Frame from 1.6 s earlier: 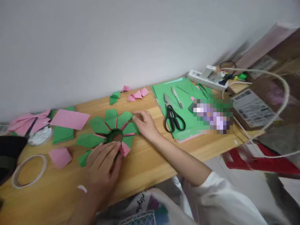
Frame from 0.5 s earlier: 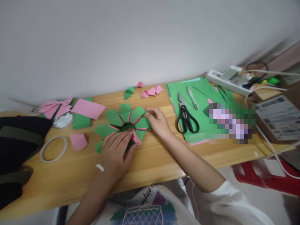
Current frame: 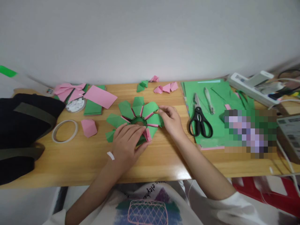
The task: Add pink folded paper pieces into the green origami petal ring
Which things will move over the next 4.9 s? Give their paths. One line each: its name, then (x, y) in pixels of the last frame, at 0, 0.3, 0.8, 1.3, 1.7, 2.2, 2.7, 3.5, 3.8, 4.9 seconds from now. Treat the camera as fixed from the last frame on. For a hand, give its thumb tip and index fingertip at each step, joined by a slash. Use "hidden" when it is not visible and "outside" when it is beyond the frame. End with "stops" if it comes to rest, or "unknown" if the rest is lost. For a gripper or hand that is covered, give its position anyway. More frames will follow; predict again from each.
green origami petal ring: (137, 122) (135, 123) (136, 118) (139, 112) (140, 111) (136, 121) (134, 122) (137, 118) stops
pink folded paper piece: (147, 135) (153, 140) (153, 140) (157, 143) (154, 145) (147, 132) (147, 128) (146, 133) (146, 133) (145, 135)
small white tape strip: (111, 155) (110, 157) (107, 146) (119, 123) (119, 121) hidden hidden (106, 142) (105, 142) (102, 135)
left hand: (148, 139)/(147, 130) (148, 140)/(147, 130) (145, 134)/(154, 130) (157, 132)/(156, 141) (158, 135)/(150, 145) (145, 128)/(151, 130) (143, 129)/(147, 127) (148, 133)/(149, 127) (147, 133)/(149, 131) (135, 132)/(145, 134)
right hand: (159, 110)/(158, 109) (159, 111)/(158, 109) (157, 111)/(157, 109) (156, 111)/(156, 108) (156, 111)/(156, 108) (161, 108)/(161, 104) (146, 125)/(146, 123) (145, 128)/(146, 127) (149, 124)/(148, 127) (234, 137)/(249, 131)

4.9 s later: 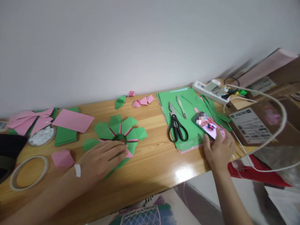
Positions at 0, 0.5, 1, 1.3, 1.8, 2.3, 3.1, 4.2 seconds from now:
green origami petal ring: (118, 138) (118, 138) (116, 138) (114, 144) (100, 162) (104, 182) (110, 180) (117, 167)
pink folded paper piece: (128, 153) (128, 155) (127, 154) (144, 156) (144, 156) (144, 156) (136, 184) (131, 194)
small white tape strip: (78, 170) (76, 170) (75, 168) (78, 163) outside (70, 217) outside outside
left hand: (116, 155)/(128, 154) (115, 153)/(127, 155) (120, 156)/(129, 156) (123, 161)/(129, 151) (101, 201)/(106, 192) (106, 194)/(111, 196) (117, 205)/(119, 207) (107, 194)/(113, 195)
right hand: (204, 136)/(214, 128) (205, 132)/(215, 124) (205, 131)/(217, 125) (205, 130)/(217, 123) (142, 156)/(134, 144) (136, 182)/(133, 182) (137, 188)/(130, 194) (143, 186)/(133, 191)

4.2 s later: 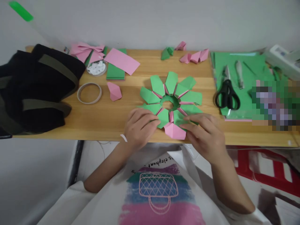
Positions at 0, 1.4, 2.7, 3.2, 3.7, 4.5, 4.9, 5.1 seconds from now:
green origami petal ring: (170, 103) (167, 90) (167, 90) (167, 90) (167, 90) (170, 88) (174, 90) (175, 90)
pink folded paper piece: (175, 131) (176, 116) (177, 116) (178, 116) (178, 116) (179, 113) (179, 116) (182, 117)
roll of tape: (90, 93) (90, 93) (96, 100) stops
small white tape strip: (124, 137) (75, 103) (80, 126) (155, 153) (194, 128) (191, 107) (188, 113) (186, 115)
left hand: (156, 122)/(161, 124) (107, 92)/(107, 90) (104, 107)/(104, 107) unknown
right hand: (189, 127)/(179, 128) (172, 131)/(166, 127) (180, 130)/(181, 125) (160, 150)/(151, 145) (197, 130)/(202, 127) (183, 123)/(198, 99) (182, 126)/(189, 108) (185, 128)/(188, 114)

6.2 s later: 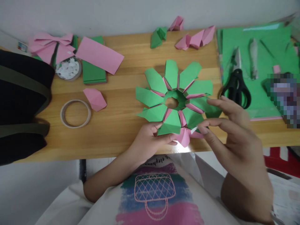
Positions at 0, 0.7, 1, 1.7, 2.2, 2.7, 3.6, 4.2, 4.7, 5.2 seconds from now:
green origami petal ring: (174, 100) (175, 105) (174, 105) (175, 106) (175, 106) (176, 107) (178, 109) (179, 109) stops
pink folded paper piece: (184, 137) (178, 142) (178, 143) (179, 143) (179, 144) (178, 143) (178, 146) (179, 147) (178, 146) (181, 147)
small white tape strip: (194, 130) (187, 137) (185, 138) (202, 117) (185, 117) (187, 117) (187, 118) (188, 118) hidden hidden
left hand: (181, 136)/(180, 131) (176, 145)/(174, 135) (176, 147)/(175, 135) (175, 146)/(173, 138) (175, 144)/(173, 141) (178, 141)/(175, 139) (178, 144)/(176, 137) (175, 144)/(173, 140) (174, 144)/(173, 139) (179, 143)/(180, 140)
right hand: (198, 129)/(198, 129) (193, 135)/(193, 137) (191, 136)/(191, 137) (190, 137)/(205, 116) (183, 139)/(188, 121) (181, 142)/(188, 123) (184, 139)/(191, 124) (184, 138)/(192, 122) (188, 147)/(194, 137) (189, 148)/(194, 137)

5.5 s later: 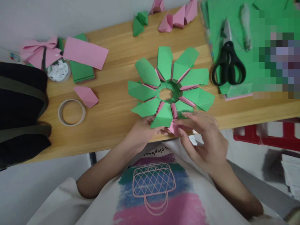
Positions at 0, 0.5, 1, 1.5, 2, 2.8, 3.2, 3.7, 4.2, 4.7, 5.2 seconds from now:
small white tape strip: hidden hidden hidden hidden (176, 130) (173, 129) (172, 130) (172, 129) (173, 128) (173, 126) (168, 127)
left hand: (172, 125)/(170, 121) (174, 123)/(171, 123) (176, 127)/(173, 120) (173, 127)/(172, 125) (172, 126)/(173, 125) (176, 132)/(174, 123) (176, 131)/(174, 124) (175, 131)/(173, 123) (172, 129)/(172, 123) (174, 131)/(174, 120) (172, 132)/(170, 124)
right hand: (182, 130)/(182, 114) (182, 129)/(182, 116) (182, 130)/(183, 115) (184, 132)/(189, 110) (181, 126)/(180, 126) (176, 124)/(177, 123) (175, 125)/(177, 125) (178, 128)/(179, 121) (174, 130)/(173, 125) (176, 131)/(175, 125) (173, 130)/(171, 129)

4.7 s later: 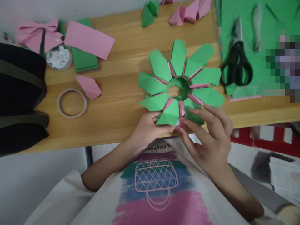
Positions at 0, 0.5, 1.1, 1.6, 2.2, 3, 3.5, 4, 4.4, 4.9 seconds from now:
left hand: (180, 128)/(179, 117) (178, 128)/(176, 120) (175, 127)/(175, 124) (176, 128)/(176, 125) (177, 127)/(176, 125) (175, 124)/(177, 125) (175, 124)/(175, 125) (175, 125)/(176, 126) (175, 125)/(174, 128) (175, 124)/(175, 125)

